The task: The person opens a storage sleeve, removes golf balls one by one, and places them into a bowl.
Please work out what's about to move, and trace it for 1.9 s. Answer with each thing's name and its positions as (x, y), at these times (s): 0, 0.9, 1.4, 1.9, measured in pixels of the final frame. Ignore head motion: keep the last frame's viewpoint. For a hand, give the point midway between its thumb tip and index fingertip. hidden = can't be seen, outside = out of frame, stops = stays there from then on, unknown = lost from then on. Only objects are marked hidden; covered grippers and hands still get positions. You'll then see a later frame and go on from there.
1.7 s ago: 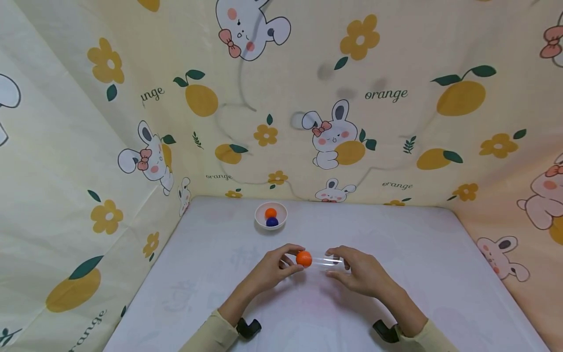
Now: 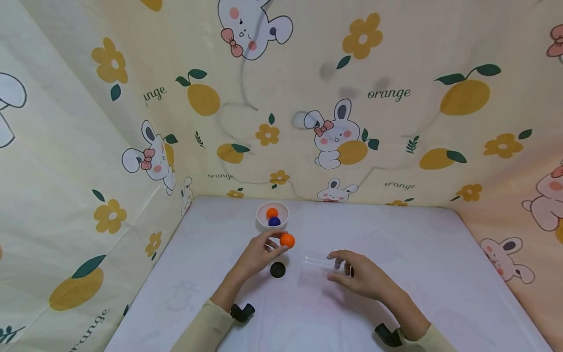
orange golf ball: (288, 241) (279, 223) (279, 216) (281, 213)
left hand: (293, 240) (284, 222) (284, 217) (285, 214)

